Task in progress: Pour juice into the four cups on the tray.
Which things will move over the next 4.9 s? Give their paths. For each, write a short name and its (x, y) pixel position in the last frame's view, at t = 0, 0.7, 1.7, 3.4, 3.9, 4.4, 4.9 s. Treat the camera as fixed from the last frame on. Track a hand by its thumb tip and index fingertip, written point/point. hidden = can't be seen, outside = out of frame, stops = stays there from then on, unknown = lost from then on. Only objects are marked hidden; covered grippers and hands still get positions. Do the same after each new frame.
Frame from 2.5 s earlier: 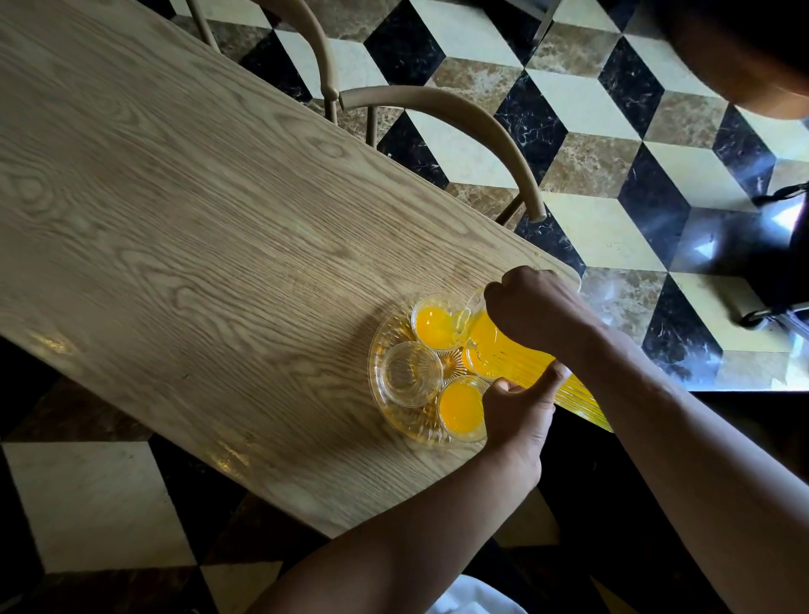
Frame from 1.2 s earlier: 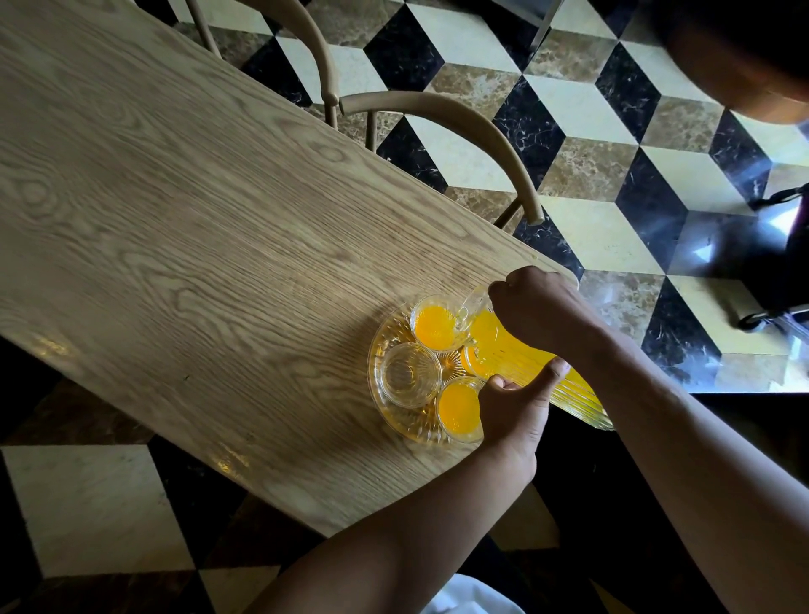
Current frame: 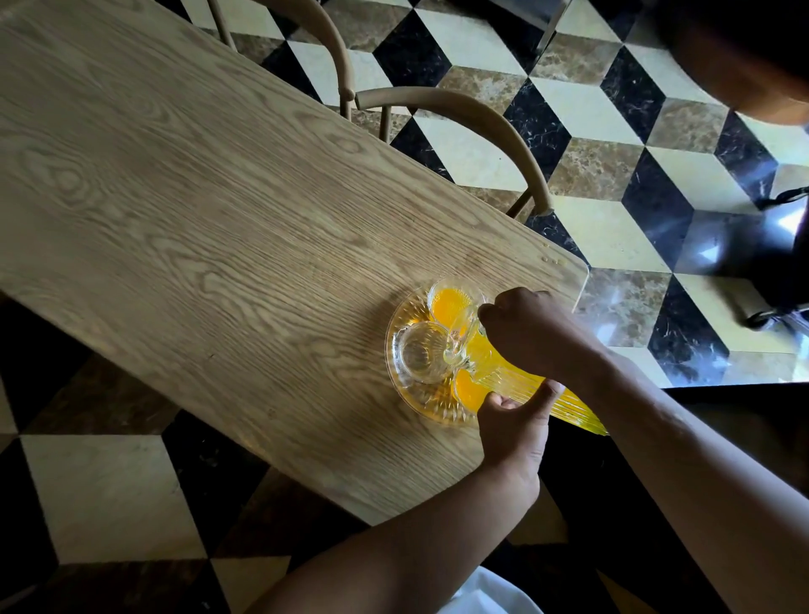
ribbed glass pitcher: (521, 377) (518, 376) (523, 379) (514, 378) (512, 373) (504, 382) (525, 413)
left hand: (572, 376)/(526, 402) (554, 383)/(522, 402) (558, 381)/(524, 405) unknown
right hand: (486, 301)/(503, 331) (469, 310)/(487, 337) (472, 319)/(484, 341) (446, 317)/(454, 334) (441, 319)/(445, 333) (452, 313)/(461, 333) (505, 316)/(508, 347)

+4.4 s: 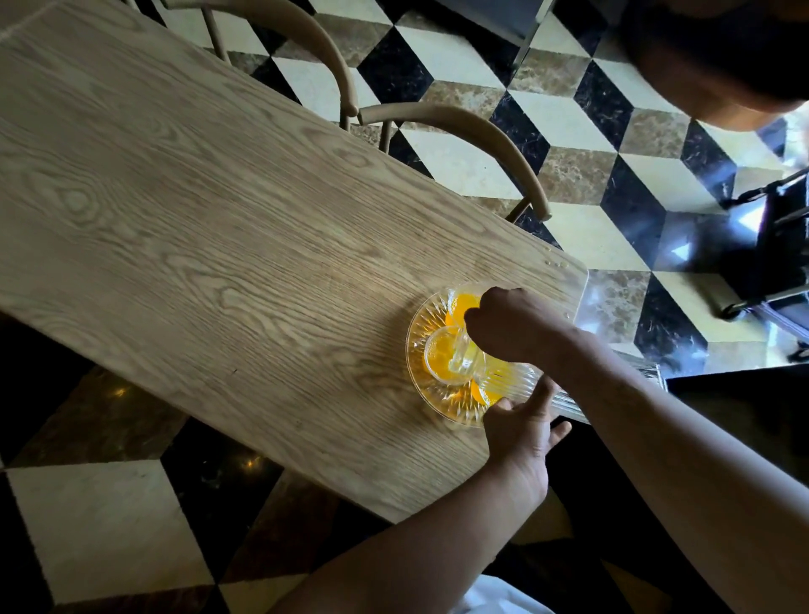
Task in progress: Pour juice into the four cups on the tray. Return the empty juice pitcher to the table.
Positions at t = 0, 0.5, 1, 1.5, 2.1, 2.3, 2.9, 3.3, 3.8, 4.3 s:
ribbed glass pitcher: (537, 380) (558, 407) (563, 469) (481, 533) (340, 345) (335, 279) (357, 207) (349, 208) (346, 219) (345, 222)
left hand: (579, 392)/(542, 400) (597, 406)/(531, 430) (573, 498)/(508, 445) (506, 560)/(437, 473) (345, 382)/(333, 330) (325, 325)/(335, 275) (325, 252)/(361, 212) (324, 250)/(357, 207) (316, 260)/(348, 218) (316, 264)/(347, 220)
right hand: (482, 317)/(493, 336) (535, 317)/(539, 347) (620, 402)/(622, 466) (531, 479)/(516, 528) (347, 293)/(333, 325) (333, 236)/(321, 268) (330, 198)/(321, 218) (315, 215)/(312, 216) (305, 234)/(303, 228) (305, 240)/(306, 233)

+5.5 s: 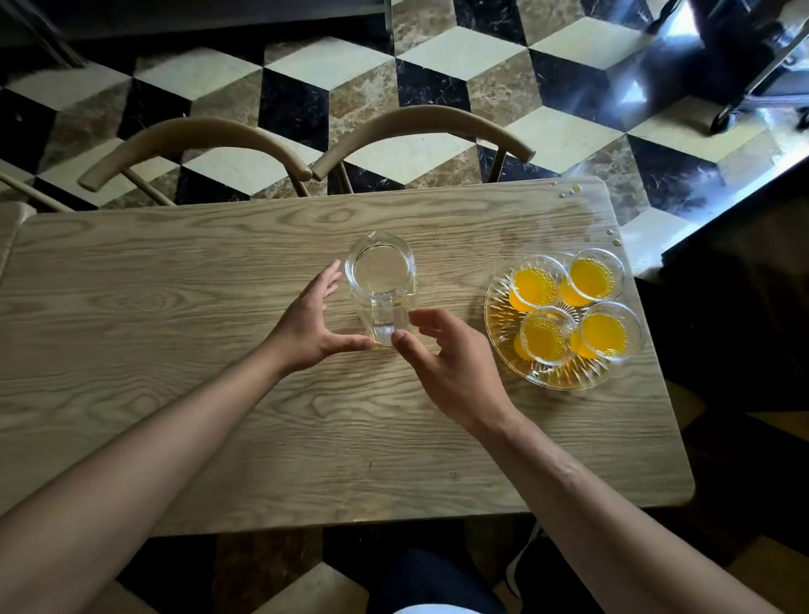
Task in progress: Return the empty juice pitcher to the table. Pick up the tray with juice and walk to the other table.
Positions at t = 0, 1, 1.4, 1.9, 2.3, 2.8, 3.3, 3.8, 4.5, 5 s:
round glass tray with four cups: (555, 324) (555, 324) (555, 324) (555, 324) (555, 324) (552, 324) (552, 325) (556, 330) (561, 389) (564, 444)
left hand: (378, 349)/(340, 264) (616, 475)/(515, 393) (531, 391)/(498, 375) (485, 338)/(476, 326) (487, 325)/(475, 318) (486, 327)/(476, 324) (479, 333)/(480, 325) (477, 341)/(482, 333) (476, 395)/(480, 390) (474, 481)/(478, 475)
right hand: (399, 331)/(414, 309) (714, 415)/(709, 371) (712, 371)/(709, 348) (654, 329)/(659, 318) (630, 309)/(636, 301) (615, 308)/(617, 312) (610, 310)/(619, 317) (615, 314)/(621, 320) (629, 368)/(638, 375) (625, 398)/(634, 402)

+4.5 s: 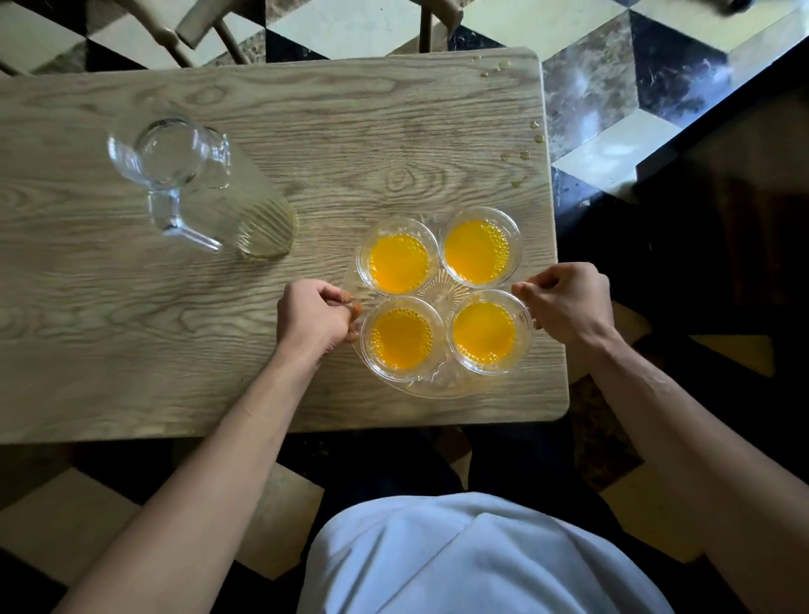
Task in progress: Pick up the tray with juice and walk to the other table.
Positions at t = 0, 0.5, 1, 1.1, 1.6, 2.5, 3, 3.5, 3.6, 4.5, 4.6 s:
round glass tray with four cups: (437, 305) (420, 359) (349, 465) (328, 485) outside outside outside outside outside outside outside
left hand: (353, 311)/(352, 305) (333, 397)/(329, 391) (279, 545)/(276, 537) (256, 577)/(254, 567) outside outside outside outside outside outside outside
right hand: (515, 283)/(524, 292) (494, 315)/(503, 320) (394, 383)/(407, 385) (361, 404)/(375, 403) (146, 542)/(152, 549) outside outside outside outside outside outside

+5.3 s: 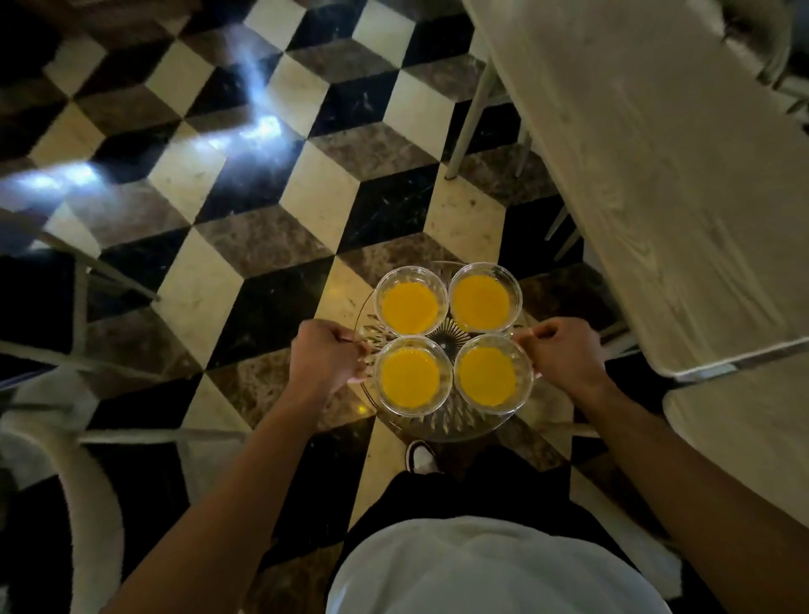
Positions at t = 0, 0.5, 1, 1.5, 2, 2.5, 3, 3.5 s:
round glass tray with four cups: (445, 348) (481, 216) (551, 124) (623, 90) (654, 82) (652, 102) (646, 108) (647, 106)
left hand: (356, 348)/(361, 343) (407, 210)/(411, 203) (493, 95)/(506, 88) (575, 53)/(585, 53) (621, 47)/(632, 46) (626, 66)/(636, 66) (621, 74)/(631, 72) (615, 77)/(629, 75)
right hand: (514, 330)/(522, 341) (538, 210)/(546, 220) (610, 138)/(610, 148) (661, 121)/(658, 128) (681, 116)/(675, 116) (678, 135)/(671, 138) (672, 140)/(666, 144) (673, 137)/(674, 129)

